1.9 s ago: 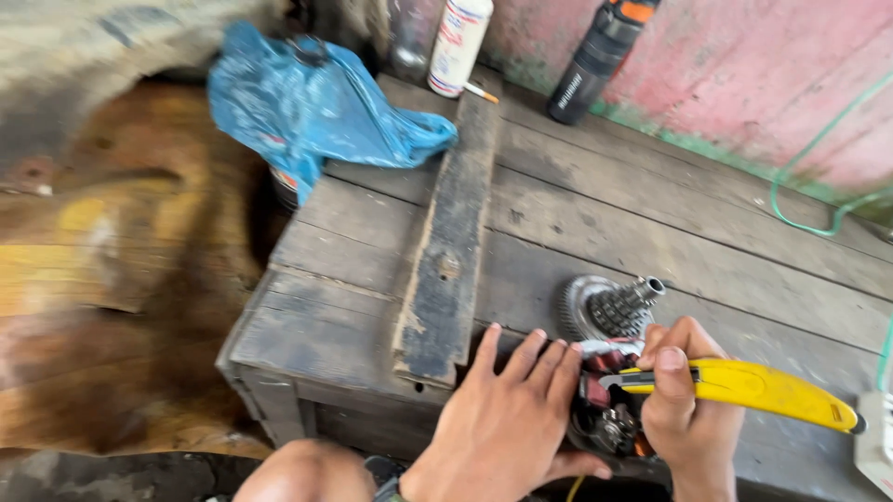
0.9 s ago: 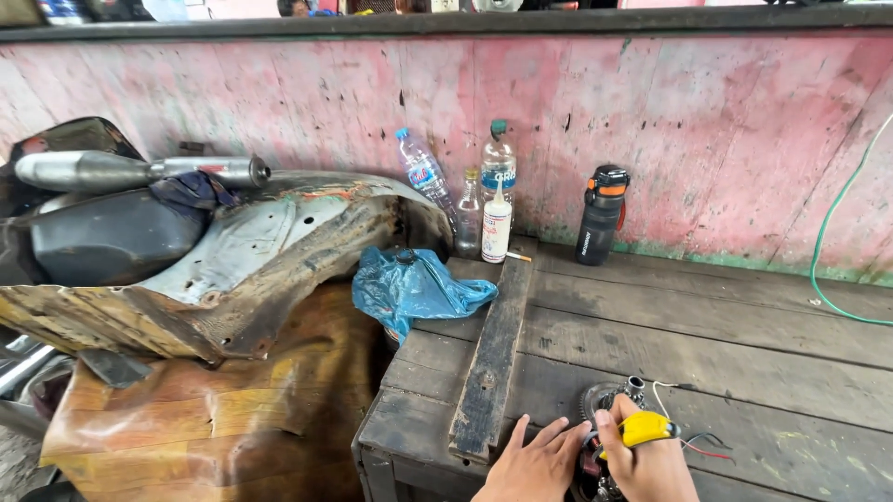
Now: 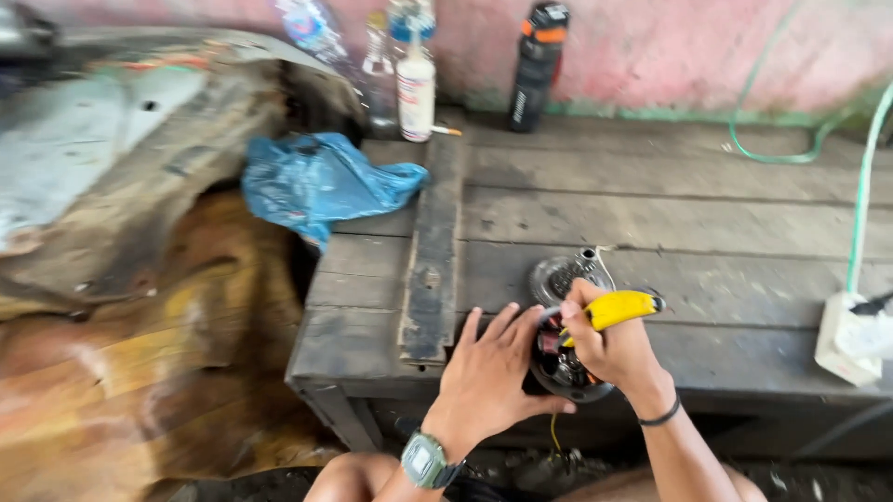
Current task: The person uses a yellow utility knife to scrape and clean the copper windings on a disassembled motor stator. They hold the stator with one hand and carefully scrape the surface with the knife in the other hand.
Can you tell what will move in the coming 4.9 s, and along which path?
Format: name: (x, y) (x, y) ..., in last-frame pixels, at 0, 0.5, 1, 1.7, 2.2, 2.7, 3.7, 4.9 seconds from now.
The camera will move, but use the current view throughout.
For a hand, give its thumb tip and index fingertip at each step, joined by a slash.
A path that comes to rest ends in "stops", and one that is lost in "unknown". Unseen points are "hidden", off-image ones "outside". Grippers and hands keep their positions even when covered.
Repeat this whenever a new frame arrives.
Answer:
yellow utility knife: (614, 308) (637, 295) (644, 287) (629, 292) (630, 298) (629, 302) (625, 301) (666, 316)
round motor stator with copper windings: (569, 357) (568, 342) (566, 335) stops
left hand: (576, 413)/(541, 311) (567, 399)/(530, 303) (574, 383)/(545, 286) (574, 385)/(538, 286) stops
right hand: (565, 304)/(581, 323) (582, 277)/(591, 305) (581, 266)/(595, 290) (573, 276)/(583, 294) (571, 287)/(581, 308) (568, 294)/(581, 314) (564, 292)/(576, 310) (633, 305)/(617, 310)

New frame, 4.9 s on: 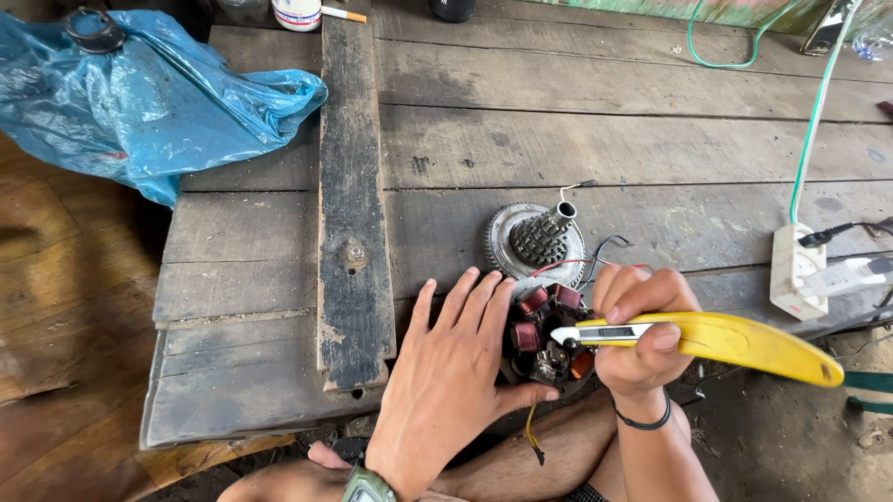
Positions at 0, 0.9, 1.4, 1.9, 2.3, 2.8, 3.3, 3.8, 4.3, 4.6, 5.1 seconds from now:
yellow utility knife: (698, 336) (717, 480) outside outside outside outside (676, 433) (653, 410) (640, 409) stops
round motor stator with copper windings: (548, 333) (587, 354) (591, 359) (601, 369) (594, 364) (594, 369) (585, 369) (579, 359) stops
left hand: (556, 395)/(508, 280) (641, 400)/(578, 299) (601, 418)/(579, 310) (593, 443)/(635, 316) (587, 429)/(633, 325) (596, 466)/(593, 302) (612, 449)/(582, 314) (601, 414)/(575, 310) (580, 407)/(576, 311) (584, 410)/(575, 310) (587, 411)/(576, 313)
right hand: (663, 331)/(620, 315) (675, 438)/(697, 419) (699, 471)/(700, 447) outside/(688, 487) outside/(723, 490) outside/(711, 477) (657, 445)/(645, 400) (636, 422)/(622, 379) (626, 424)/(611, 381) stops

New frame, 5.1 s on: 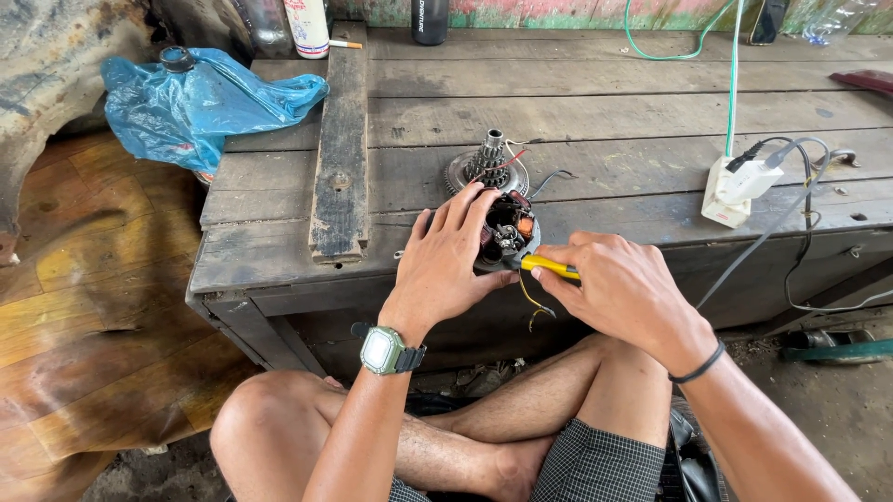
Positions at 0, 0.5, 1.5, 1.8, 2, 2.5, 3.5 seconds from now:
left hand: (519, 278)/(496, 192) (515, 280)/(495, 192) (516, 279)/(494, 193) (516, 278)/(495, 192) (516, 278)/(495, 192) (517, 279)/(496, 192) (481, 358)/(487, 335)

